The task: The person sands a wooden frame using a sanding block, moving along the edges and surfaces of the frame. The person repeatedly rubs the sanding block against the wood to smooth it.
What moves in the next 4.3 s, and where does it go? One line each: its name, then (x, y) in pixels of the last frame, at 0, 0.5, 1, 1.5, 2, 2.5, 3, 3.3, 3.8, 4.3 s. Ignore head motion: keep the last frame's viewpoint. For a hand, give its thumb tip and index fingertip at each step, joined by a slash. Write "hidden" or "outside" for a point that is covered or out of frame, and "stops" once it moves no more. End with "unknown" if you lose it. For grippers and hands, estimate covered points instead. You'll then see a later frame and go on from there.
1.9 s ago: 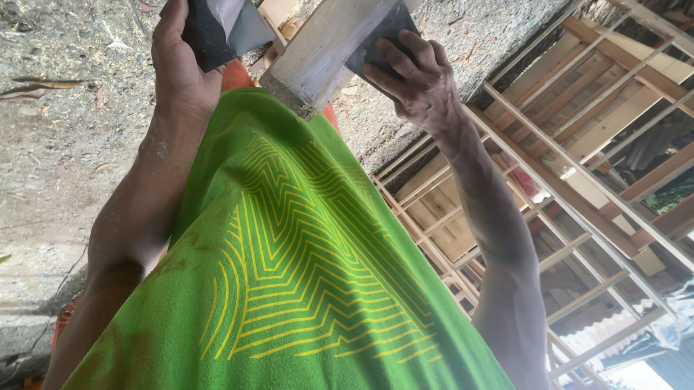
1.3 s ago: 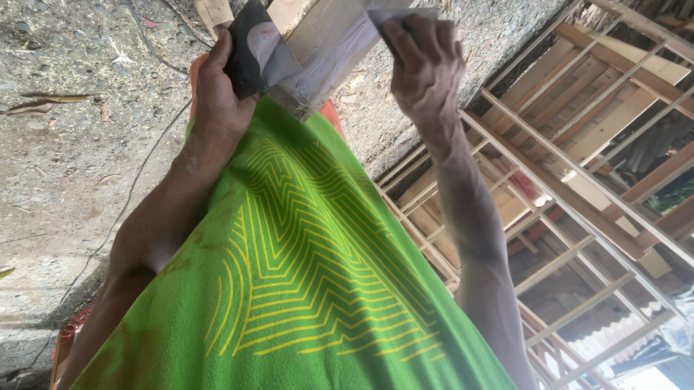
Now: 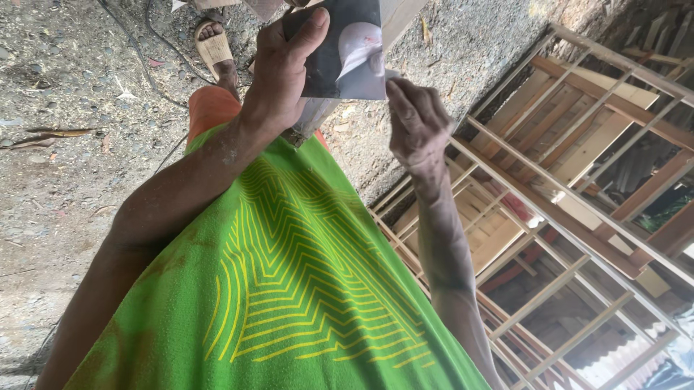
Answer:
metal scraper plate with putty blob: (340, 51) (348, 47) (305, 127) (287, 136) (290, 137) (274, 144) (277, 141) (279, 137) (286, 140) (285, 135)
dark flat putty scraper: (397, 82) (414, 67) outside outside outside outside outside (436, 7) outside outside
left hand: (322, 16)/(331, 39) (334, 26)/(342, 24) (287, 122)/(288, 103) (257, 123)/(277, 129) (264, 142)/(281, 132) (259, 148)/(272, 134) (261, 139)/(271, 127) (263, 136)/(272, 124) (269, 139)/(278, 127) (273, 145)/(279, 133)
right hand: (392, 91)/(388, 78) (402, 92)/(384, 82) outside outside outside outside outside outside/(429, 1) outside outside

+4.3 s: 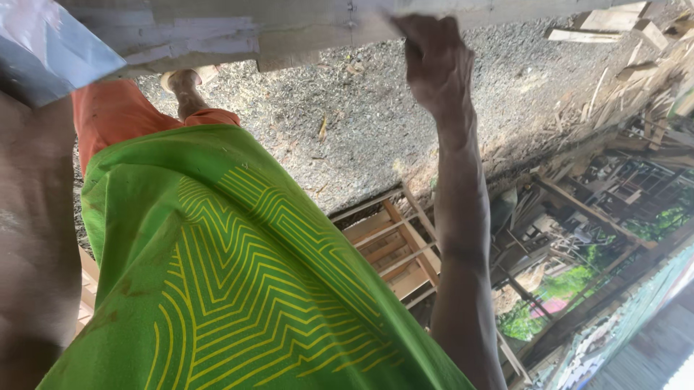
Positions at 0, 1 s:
metal scraper plate with putty blob: (49, 49) (330, 127)
dark flat putty scraper: (401, 24) (404, 159)
left hand: (6, 42)/(41, 40) (308, 107)/(319, 103)
right hand: (419, 33)/(398, 18) (414, 179)/(423, 152)

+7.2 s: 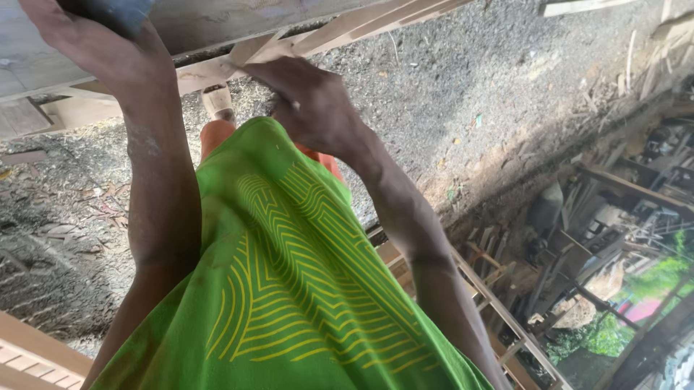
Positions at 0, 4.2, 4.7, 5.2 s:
metal scraper plate with putty blob: (112, 11) hidden hidden (400, 0)
dark flat putty scraper: (255, 71) hidden hidden (503, 16)

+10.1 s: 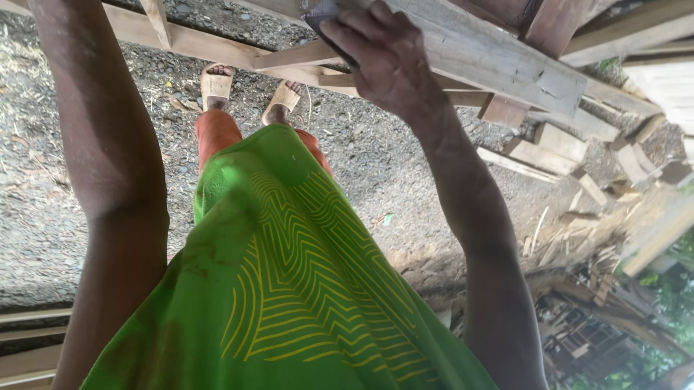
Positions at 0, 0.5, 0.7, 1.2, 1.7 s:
metal scraper plate with putty blob: hidden hidden (203, 135) (327, 137) (413, 120)
dark flat putty scraper: (329, 27) (363, 23) (384, 39) (427, 70) (437, 147)
right hand: (343, 39)/(327, 29) (404, 26)/(384, 25) unknown

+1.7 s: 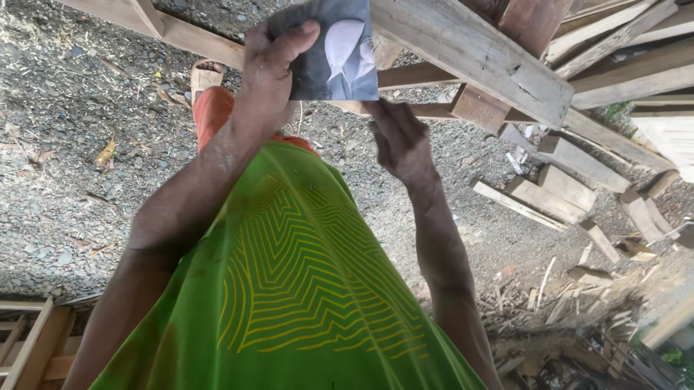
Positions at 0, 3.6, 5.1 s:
metal scraper plate with putty blob: (329, 52) outside (497, 116)
dark flat putty scraper: (373, 108) hidden (539, 144)
left hand: (309, 39)/(317, 19) outside (500, 100)/(488, 96)
right hand: (380, 112)/(372, 94) (331, 36)/(324, 23) (524, 149)/(531, 141)

